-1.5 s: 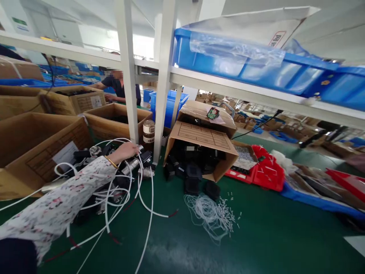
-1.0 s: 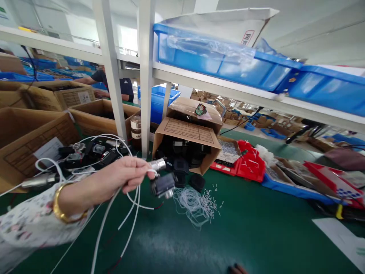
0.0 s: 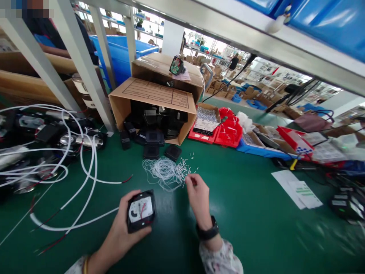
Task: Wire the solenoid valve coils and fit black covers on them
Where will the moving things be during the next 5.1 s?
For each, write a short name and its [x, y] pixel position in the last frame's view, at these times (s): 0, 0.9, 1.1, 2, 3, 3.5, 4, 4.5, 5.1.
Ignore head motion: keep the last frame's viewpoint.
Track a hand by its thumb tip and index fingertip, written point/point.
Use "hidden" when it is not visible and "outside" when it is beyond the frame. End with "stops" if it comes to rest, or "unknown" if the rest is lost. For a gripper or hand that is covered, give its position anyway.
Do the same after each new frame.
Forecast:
solenoid valve with white cable: [140, 210] [151, 205] [151, 205] [172, 214] [165, 212] [168, 214] stops
clear rubber gasket ring: hidden [194, 184] [208, 201] [211, 208] [160, 243] [169, 214] stops
left hand: [148, 223]/[137, 194] [150, 218]/[147, 190] [152, 217]/[148, 190] [172, 233]/[170, 198] [170, 239]/[169, 197] [168, 242]/[168, 196] [165, 233]/[159, 192] [165, 234]/[161, 203] [165, 233]/[160, 201]
right hand: [183, 179]/[181, 182] [203, 170]/[205, 175] [224, 194]/[223, 197] [208, 201]/[209, 198] [166, 231]/[171, 239] [178, 204]/[180, 208] [172, 200]/[169, 196] [171, 196]/[168, 200] [164, 194]/[170, 201]

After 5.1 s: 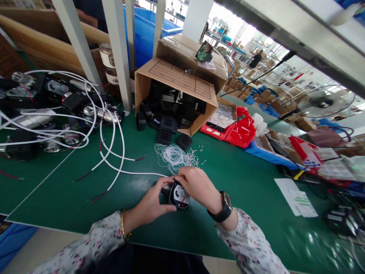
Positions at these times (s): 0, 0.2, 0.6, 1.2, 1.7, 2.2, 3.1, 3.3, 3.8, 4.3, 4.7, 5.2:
clear rubber gasket ring: [180, 194] [181, 194] [181, 195] [181, 196] [181, 194] [180, 194] [212, 206] [213, 206] [229, 178] [175, 198] [187, 200] [184, 193]
left hand: [176, 209]/[173, 182] [175, 210]/[173, 182] [175, 208]/[177, 180] [173, 205]/[177, 183] [172, 205]/[178, 182] [178, 209]/[177, 176] [178, 206]/[177, 176] [178, 205]/[177, 175] [178, 212]/[182, 178] [181, 214]/[182, 180] [180, 214]/[181, 179] [177, 206]/[176, 174]
right hand: [178, 176]/[183, 183] [179, 177]/[181, 182] [179, 177]/[185, 183] [179, 178]/[187, 183] [190, 183]/[187, 185] [193, 192]/[192, 200] [222, 189]/[222, 188] [218, 198]/[220, 196] [235, 192]/[234, 198] [184, 202]/[186, 206] [195, 194]/[197, 198] [189, 181]/[188, 182]

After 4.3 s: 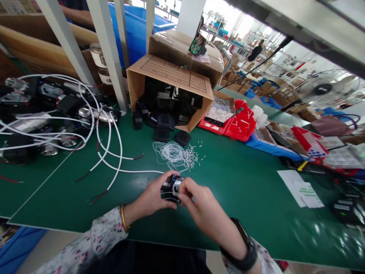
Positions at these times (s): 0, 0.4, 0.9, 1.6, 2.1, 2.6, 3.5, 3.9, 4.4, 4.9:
solenoid valve with white cable: [173, 188] [178, 190] [180, 189] [179, 189] [180, 189] [181, 192] [181, 196] [182, 192] stops
clear rubber gasket ring: [172, 193] [184, 194] [181, 188] [180, 189] [181, 189] [182, 192] [183, 195] [183, 192] stops
left hand: [179, 209]/[179, 175] [179, 209]/[179, 174] [176, 202]/[174, 170] [174, 203]/[171, 174] [174, 202]/[177, 176] [180, 176]/[181, 179] [180, 178]/[180, 182] [176, 183]/[182, 176] [171, 193]/[180, 170] [171, 191]/[179, 169]
right hand: [181, 197]/[183, 201] [192, 189]/[194, 192] [187, 176]/[185, 177] [177, 174]/[179, 177] [189, 177]/[186, 181] [193, 181]/[184, 185] [191, 183]/[184, 178] [191, 186]/[186, 177] [191, 179]/[185, 179] [192, 194]/[192, 179]

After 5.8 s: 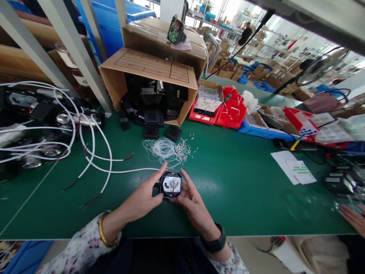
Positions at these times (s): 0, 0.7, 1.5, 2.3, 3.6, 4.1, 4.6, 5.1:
black plastic cover: [173, 133] [173, 133] [173, 133] [173, 133] [171, 130] [208, 183] [191, 183] [172, 179]
left hand: [162, 193]/[166, 164] [163, 192]/[166, 164] [166, 194]/[166, 162] [166, 193]/[166, 163] [164, 196]/[163, 163] [161, 191]/[164, 161] [166, 196]/[168, 164] [170, 199]/[169, 162]
right hand: [178, 197]/[183, 171] [178, 197]/[182, 170] [176, 199]/[182, 170] [174, 196]/[183, 170] [169, 135]/[174, 125] [204, 188]/[212, 170] [182, 198]/[191, 172] [174, 190]/[179, 163]

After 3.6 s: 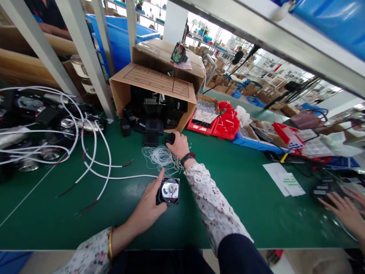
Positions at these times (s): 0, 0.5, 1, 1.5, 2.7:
black plastic cover: [171, 139] [203, 190] [185, 189] [167, 185] [174, 176]
left hand: [163, 203]/[163, 170] [160, 198]/[164, 168] [165, 203]/[168, 171] [169, 206]/[169, 169] [171, 178]/[170, 168]
right hand: [169, 143]/[174, 134] [200, 197]/[209, 179] [180, 205]/[190, 179] [173, 196]/[179, 170] [178, 186]/[177, 174]

